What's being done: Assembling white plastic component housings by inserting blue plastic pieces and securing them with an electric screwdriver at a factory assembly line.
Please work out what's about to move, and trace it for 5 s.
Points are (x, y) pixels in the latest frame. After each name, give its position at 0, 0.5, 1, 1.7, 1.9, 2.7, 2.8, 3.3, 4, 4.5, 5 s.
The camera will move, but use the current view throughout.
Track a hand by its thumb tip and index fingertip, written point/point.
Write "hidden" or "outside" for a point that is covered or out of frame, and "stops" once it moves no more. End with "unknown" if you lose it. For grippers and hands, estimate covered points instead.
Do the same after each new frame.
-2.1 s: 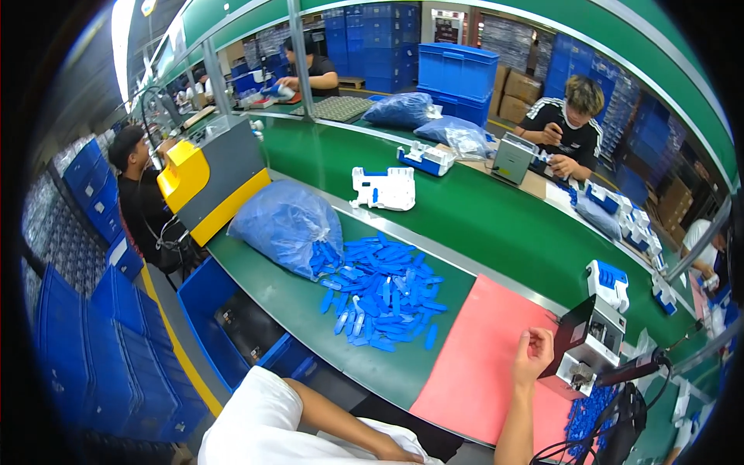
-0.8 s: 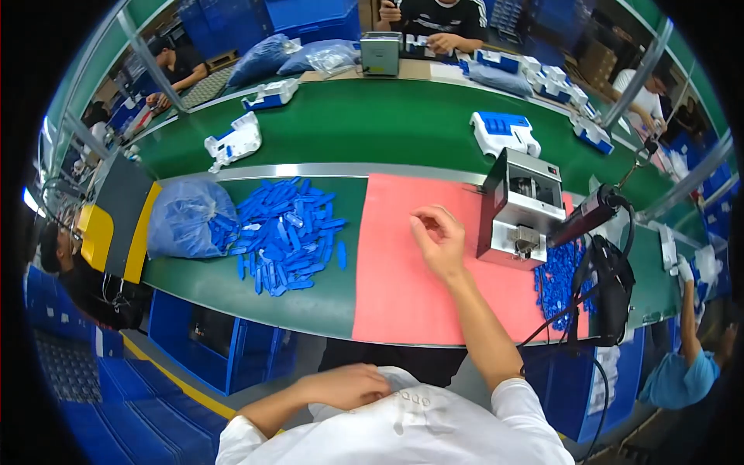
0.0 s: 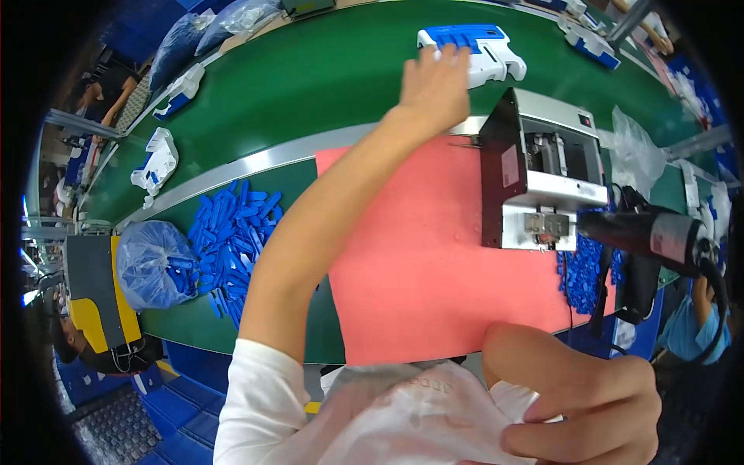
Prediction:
white and blue plastic housing: (474, 53) (475, 52) (444, 41) (393, 245) (403, 258) (410, 253) stops
black electric screwdriver: (642, 235) (642, 235) (642, 235) (642, 235) (642, 235) (642, 235) (642, 235) (642, 235) (642, 235) (642, 235) (659, 198)
long blue plastic piece: (325, 261) (325, 261) (325, 261) (325, 261) (325, 261) (330, 272) (325, 276) (358, 281) (401, 275) (395, 277) (397, 265)
left hand: (474, 93)/(478, 51) (500, 84)/(502, 38) (470, 38)/(467, 14) (357, 314)/(381, 301) (319, 297)/(313, 281) (326, 277)/(327, 269) (332, 282)/(330, 274) (361, 288)/(357, 276) (372, 298)/(372, 276) (382, 318)/(395, 288) (378, 297)/(397, 278)
right hand: outside (375, 383)/(330, 323) (359, 325)/(334, 302) (416, 315)/(412, 300) (437, 317)/(431, 304) (564, 270)/(569, 267) (563, 271)/(567, 268) (402, 284)/(399, 273) (403, 272)/(402, 257) (416, 272)/(415, 259) (615, 202)/(649, 192)

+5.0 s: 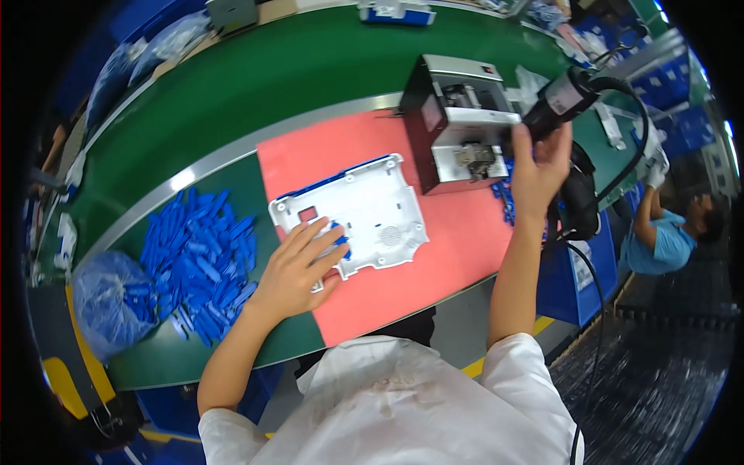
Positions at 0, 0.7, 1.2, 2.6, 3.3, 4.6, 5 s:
black electric screwdriver: (556, 107) (579, 155) (576, 155) (398, 142) (391, 146) (436, 168) (426, 169)
long blue plastic piece: (341, 239) (348, 229) (353, 221) (356, 221) (357, 220) (355, 223) (352, 223)
right hand: (518, 124)/(547, 109) (528, 132)/(554, 120) (519, 138)/(546, 122) (347, 156)/(373, 110) (343, 159)/(369, 118) (379, 177)/(414, 124) (363, 177)/(396, 129)

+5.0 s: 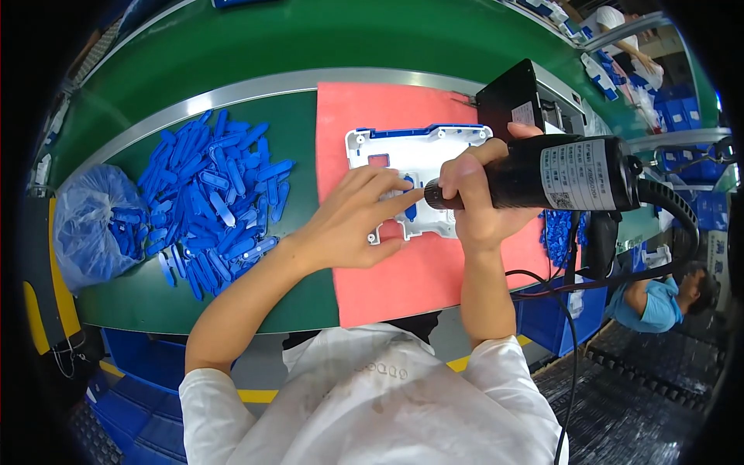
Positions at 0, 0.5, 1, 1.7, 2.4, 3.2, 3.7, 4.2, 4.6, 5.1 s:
black electric screwdriver: (537, 176) (524, 178) (558, 202) (629, 202) (527, 167) (518, 192) (510, 195) (640, 223) (626, 207) (539, 185)
left hand: (396, 239)/(418, 196) (399, 241)/(413, 199) (396, 240)/(414, 199) (387, 244)/(407, 198) (398, 246)/(410, 194) (395, 243)/(405, 196) (397, 242)/(406, 193) (385, 241)/(402, 203) (384, 240)/(397, 202) (394, 247)/(413, 204)
right hand: (457, 157)/(506, 123) (445, 160)/(490, 130) (504, 172)/(557, 148) (602, 170)/(629, 164) (449, 154)/(499, 112) (435, 169)/(481, 136) (434, 171)/(478, 139) (625, 186)/(653, 187) (600, 177)/(629, 170) (468, 173)/(518, 133)

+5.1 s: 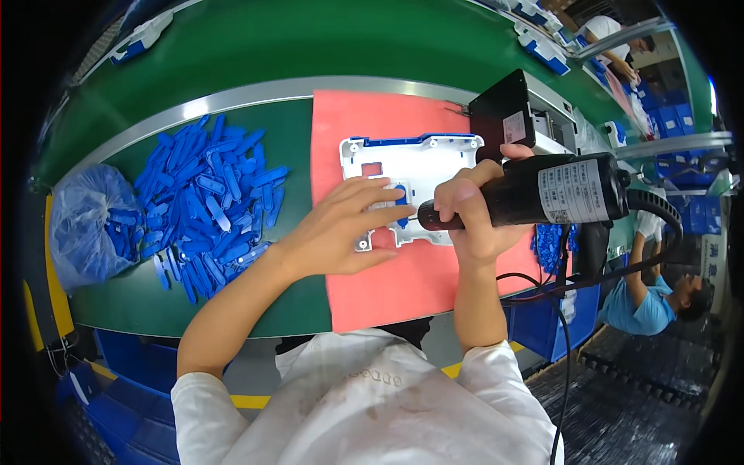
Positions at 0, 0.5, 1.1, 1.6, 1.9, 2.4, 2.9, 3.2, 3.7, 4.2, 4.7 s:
white and blue plastic housing: (413, 178) (413, 178) (413, 178) (413, 178) (416, 171) (366, 30) (307, 37) stops
black electric screwdriver: (529, 193) (524, 208) (504, 254) (500, 252) (621, 285) (566, 244) (522, 180) (501, 107) (514, 142) (522, 134) (529, 137)
long blue plastic piece: (401, 206) (401, 206) (401, 206) (401, 206) (401, 188) (335, 99) (297, 52) stops
left hand: (386, 254)/(405, 212) (390, 252)/(407, 224) (388, 252)/(404, 219) (386, 251)/(395, 223) (392, 219)/(392, 193) (351, 48)/(337, 43) (306, 73)/(299, 34) (396, 106)/(399, 102) (404, 127)/(416, 124) (421, 137)/(428, 132) (418, 133)/(428, 142)
right hand: (459, 182)/(509, 142) (443, 195)/(491, 154) (425, 233)/(473, 205) (429, 229)/(484, 202) (619, 285)/(652, 232) (506, 245)/(537, 209) (440, 174)/(464, 156) (415, 103)/(425, 105) (405, 115)/(426, 113) (425, 116)/(437, 115) (422, 121)/(430, 117)

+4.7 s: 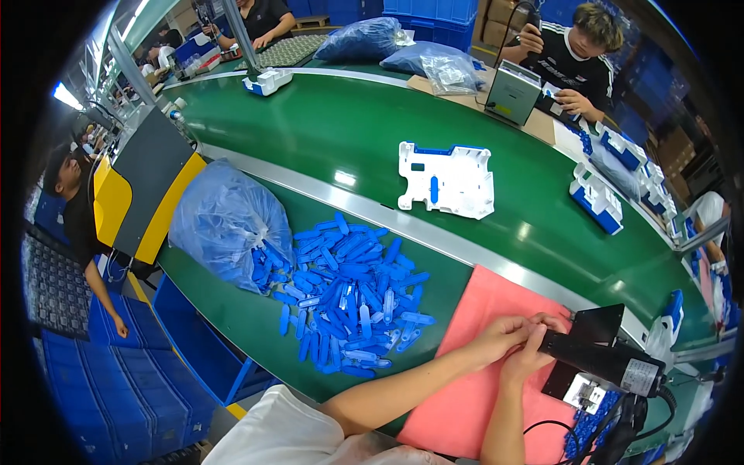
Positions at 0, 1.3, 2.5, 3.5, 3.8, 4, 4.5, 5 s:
black electric screwdriver: (602, 362) (605, 370) (602, 373) (608, 366) (615, 356) (612, 342) (626, 341) (605, 362)
left hand: (531, 329)/(534, 338) (532, 332)/(538, 340) (520, 340)/(527, 343) (535, 337)/(540, 348) (545, 339)/(554, 336) (552, 337)/(556, 342) (553, 334)/(552, 341) (527, 334)/(535, 329)
right hand: (538, 325)/(545, 321) (553, 338)/(552, 332) (532, 344)/(537, 338) (546, 332)/(545, 329) (558, 325)/(556, 317) (562, 320)/(562, 314) (566, 316)/(564, 310) (546, 325)/(557, 321)

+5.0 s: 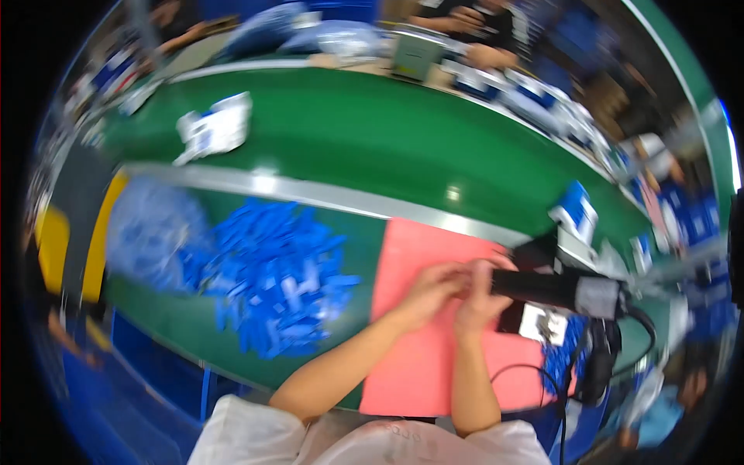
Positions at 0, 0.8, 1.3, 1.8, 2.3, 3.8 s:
white and blue plastic housing: (575, 213) (575, 213) (559, 204) (545, 203) (532, 183) (441, 317)
black electric screwdriver: (556, 291) (587, 293) (545, 294) (568, 304) (556, 297) (586, 333)
left hand: (465, 277)/(473, 271) (458, 245)/(453, 229) (558, 209)/(543, 163) (555, 227)/(545, 173) (550, 191)/(522, 146) (349, 374)/(355, 353)
right hand: (482, 263)/(493, 258) (490, 257)/(494, 261) (478, 254)/(470, 262) (486, 252)/(476, 269) (489, 251)/(479, 264) (541, 344)/(549, 344)

